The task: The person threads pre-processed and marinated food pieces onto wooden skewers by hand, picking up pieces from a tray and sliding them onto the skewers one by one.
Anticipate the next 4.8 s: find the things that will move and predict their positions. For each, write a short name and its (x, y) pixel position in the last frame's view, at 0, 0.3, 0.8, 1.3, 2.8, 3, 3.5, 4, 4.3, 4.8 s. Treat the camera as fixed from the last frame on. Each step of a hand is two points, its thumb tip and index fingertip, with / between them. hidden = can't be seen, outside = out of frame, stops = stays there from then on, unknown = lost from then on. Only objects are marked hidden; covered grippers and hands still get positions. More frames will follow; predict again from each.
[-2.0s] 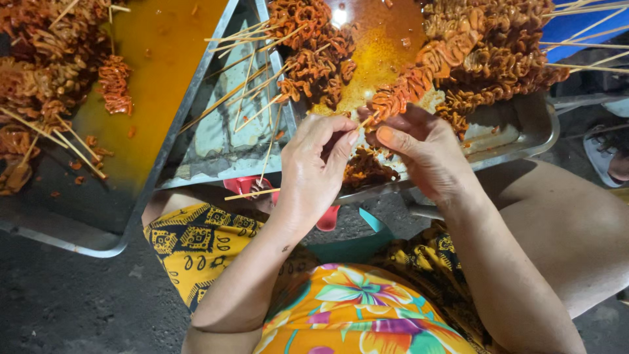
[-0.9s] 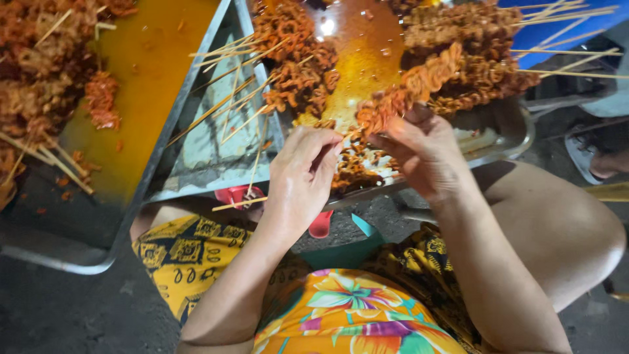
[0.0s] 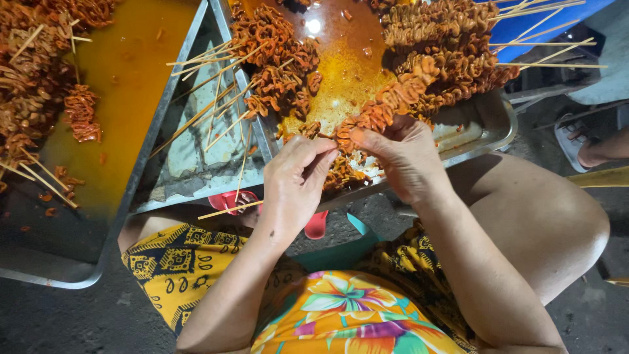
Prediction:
wooden skewer of coiled orange intestines: (387, 102) (385, 106) (384, 105) (382, 104) (449, 41) (467, 57) stops
wooden skewer of coiled orange intestines: (281, 84) (281, 84) (281, 84) (281, 84) (281, 84) (281, 84) (281, 84) (308, 100) (332, 98) (358, 103)
left hand: (334, 153)/(331, 146) (334, 153)/(330, 147) (336, 154)/(333, 148) (335, 153)/(330, 146) (270, 128)/(262, 110) (250, 128)/(244, 111) (255, 138)/(256, 113) (259, 133)/(260, 127) (269, 141)/(273, 134) (277, 148)/(284, 140)
right hand: (358, 133)/(361, 116) (379, 120)/(377, 102) (373, 126)/(372, 101) (362, 137)/(367, 114) (459, 60)/(447, 42) (464, 55)/(460, 38) (461, 69)/(466, 49) (425, 110)/(429, 89) (411, 123)/(411, 105) (442, 86)/(429, 82)

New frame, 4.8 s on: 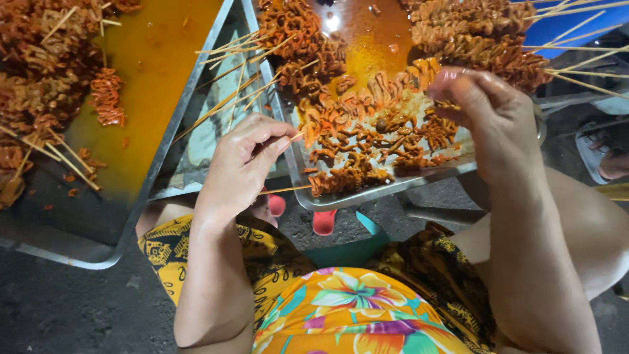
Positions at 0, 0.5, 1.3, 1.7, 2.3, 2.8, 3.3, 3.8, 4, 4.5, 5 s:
wooden skewer of coiled orange intestines: (371, 98) (375, 112) (370, 103) (372, 105) (386, 102) (387, 99) (395, 108) (393, 109) (389, 109) (394, 104) (403, 102)
left hand: (286, 142)/(293, 134) (301, 149)/(305, 140) (300, 148)/(299, 142) (305, 150)/(300, 145) (312, 147)/(310, 136) (313, 142)/(313, 135) (320, 147)/(322, 138) (316, 146)/(317, 139) (316, 145)/(316, 138) (321, 146)/(320, 142) (327, 147)/(327, 140)
right hand: (460, 84)/(445, 79) (446, 80)/(434, 70) (423, 103)/(407, 96) (403, 115)/(397, 110) (416, 109)/(417, 125) (401, 122)/(397, 81) (397, 104)/(409, 73) (411, 93)/(425, 62) (446, 77)/(439, 57) (436, 86)/(446, 50) (382, 124)/(395, 90)

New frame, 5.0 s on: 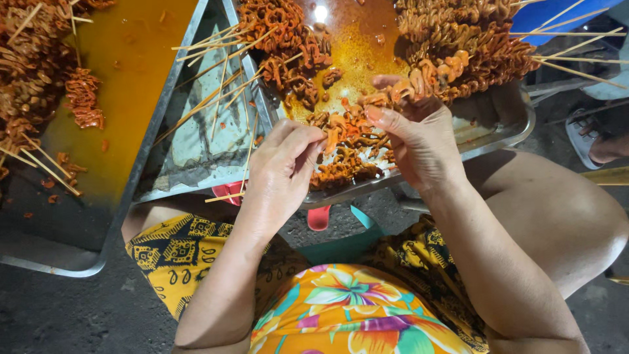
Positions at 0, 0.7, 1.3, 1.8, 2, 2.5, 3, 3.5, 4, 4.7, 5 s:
wooden skewer of coiled orange intestines: (396, 96) (396, 95) (403, 95) (409, 87) (419, 83) (392, 67) (396, 60) (394, 58) (395, 59) (382, 53) (385, 52)
left hand: (321, 143)/(321, 136) (322, 142)/(323, 134) (330, 143)/(325, 135) (331, 144)/(328, 137) (328, 144)/(326, 136) (316, 134)/(312, 127) (314, 134)/(310, 124) (314, 135)/(311, 124) (318, 135)/(313, 127) (311, 132)/(307, 120) (312, 131)/(307, 122)
right hand: (376, 118)/(388, 84) (394, 100)/(405, 66) (347, 135)/(347, 95) (360, 124)/(358, 88) (377, 110)/(377, 75) (387, 115)/(381, 102) (363, 121)/(360, 111) (368, 120)/(378, 100) (365, 119)/(370, 107) (354, 150)/(350, 141) (348, 147)/(345, 131)

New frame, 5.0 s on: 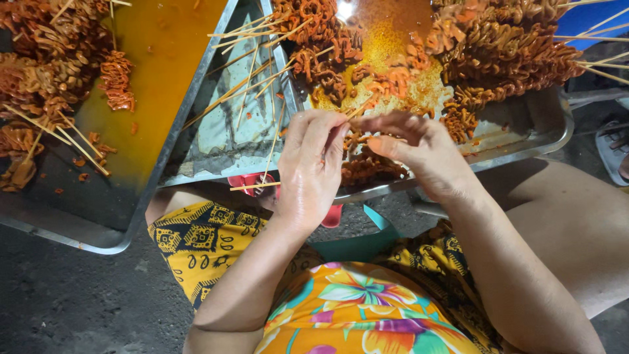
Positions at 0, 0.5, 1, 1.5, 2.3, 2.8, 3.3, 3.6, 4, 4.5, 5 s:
wooden skewer of coiled orange intestines: (425, 51) (430, 61) (437, 68) (438, 70) (434, 82) (430, 90) (422, 86) (413, 97) (418, 91) (420, 94) (415, 66)
left hand: (343, 127)/(339, 117) (351, 133)/(348, 120) (355, 135)/(355, 123) (351, 136)/(352, 127) (350, 137)/(351, 126) (353, 141)/(353, 132) (339, 135)/(340, 126) (339, 135)/(340, 127) (341, 134)/(342, 126) stops
right hand: (376, 145)/(374, 129) (391, 120)/(398, 100) (415, 103)/(417, 88) (424, 95)/(427, 83) (426, 101)/(427, 75) (417, 104)/(423, 82) (499, 70)/(484, 76) (475, 74)/(475, 55) (457, 89)/(475, 52) (450, 85)/(475, 50) (469, 88)/(455, 63)

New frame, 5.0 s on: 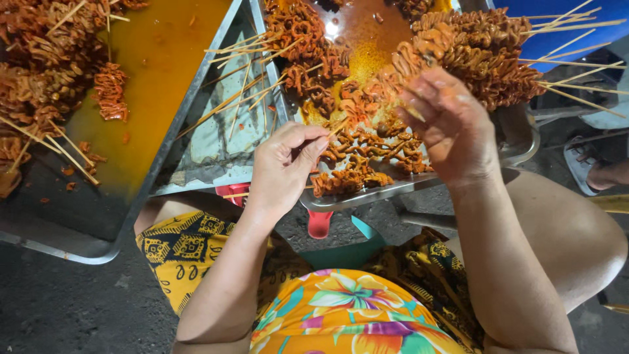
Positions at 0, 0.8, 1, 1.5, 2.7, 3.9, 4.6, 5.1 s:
wooden skewer of coiled orange intestines: (396, 75) (412, 84) (400, 74) (386, 61) (410, 77) (422, 83) (417, 87) (414, 88)
left hand: (326, 142)/(330, 135) (336, 150)/(339, 145) (332, 147)/(341, 143) (333, 143)/(345, 145) (351, 151)/(354, 145) (356, 158)/(361, 152) (357, 156)/(354, 146) (348, 157)/(347, 148)
right hand: (447, 96)/(433, 72) (411, 105)/(398, 86) (431, 98)/(407, 85) (394, 121)/(382, 111) (379, 128)/(378, 114) (399, 112)/(399, 97) (391, 116)/(391, 100) (377, 131)/(378, 106)

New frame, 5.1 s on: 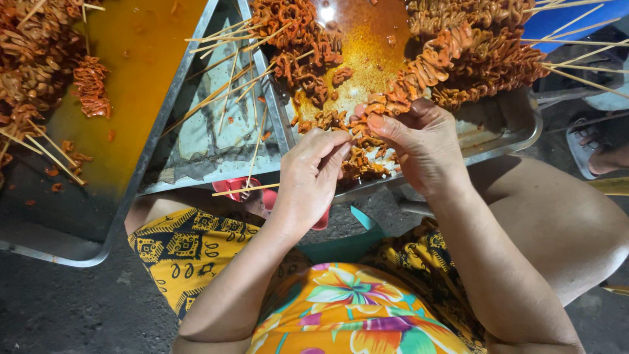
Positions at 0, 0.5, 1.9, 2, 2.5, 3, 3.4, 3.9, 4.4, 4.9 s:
wooden skewer of coiled orange intestines: (415, 79) (409, 92) (402, 103) (403, 104) (398, 105) (390, 107) (347, 75) (347, 80) (346, 80) (345, 72)
small orange intestine piece: hidden hidden hidden hidden hidden hidden hidden (321, 149) (317, 151) (376, 117)
left hand: (347, 150)/(347, 142) (341, 148)/(340, 139) (333, 151)/(335, 141) (332, 151)/(334, 141) (330, 151)/(333, 141) (329, 145)/(331, 134) (291, 123)/(291, 114) (293, 126)/(291, 117) (295, 125)/(291, 116) (284, 126)/(284, 117)
right hand: (376, 124)/(378, 97) (410, 97)/(407, 87) (438, 83)/(431, 81) (437, 88)/(428, 78) (462, 67)/(449, 56) (452, 70)/(444, 60) (416, 138)/(412, 126) (403, 137)/(402, 127) (332, 159)/(336, 140) (389, 115)/(388, 104)

